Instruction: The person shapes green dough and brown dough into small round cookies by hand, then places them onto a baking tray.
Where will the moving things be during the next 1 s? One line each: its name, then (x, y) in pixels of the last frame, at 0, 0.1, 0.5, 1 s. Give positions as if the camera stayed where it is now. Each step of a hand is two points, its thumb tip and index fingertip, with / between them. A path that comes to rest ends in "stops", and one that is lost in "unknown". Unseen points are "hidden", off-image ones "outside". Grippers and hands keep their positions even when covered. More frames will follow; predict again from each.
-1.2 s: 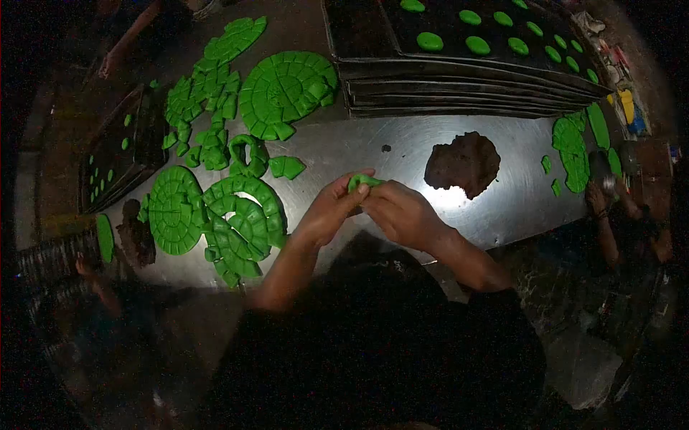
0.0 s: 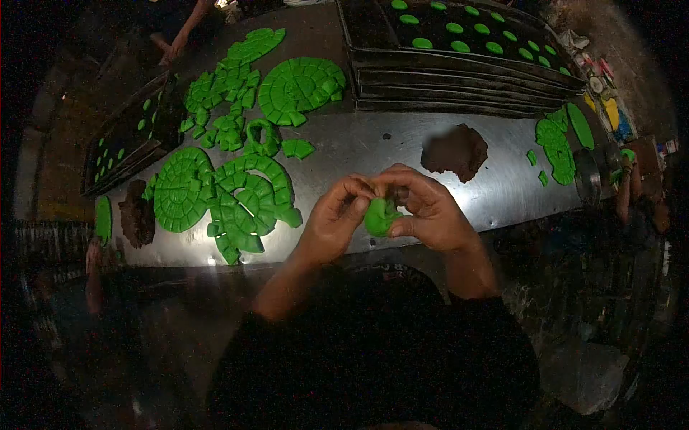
small green dough ball: (380, 217) (374, 210) (360, 214) (362, 205)
left hand: (365, 197)/(373, 197) (359, 191)/(369, 192) (329, 172)/(358, 186) (354, 184)/(378, 197)
right hand: (385, 216)/(381, 190) (380, 213)/(379, 193) (370, 223)/(372, 201) (368, 208)/(364, 199)

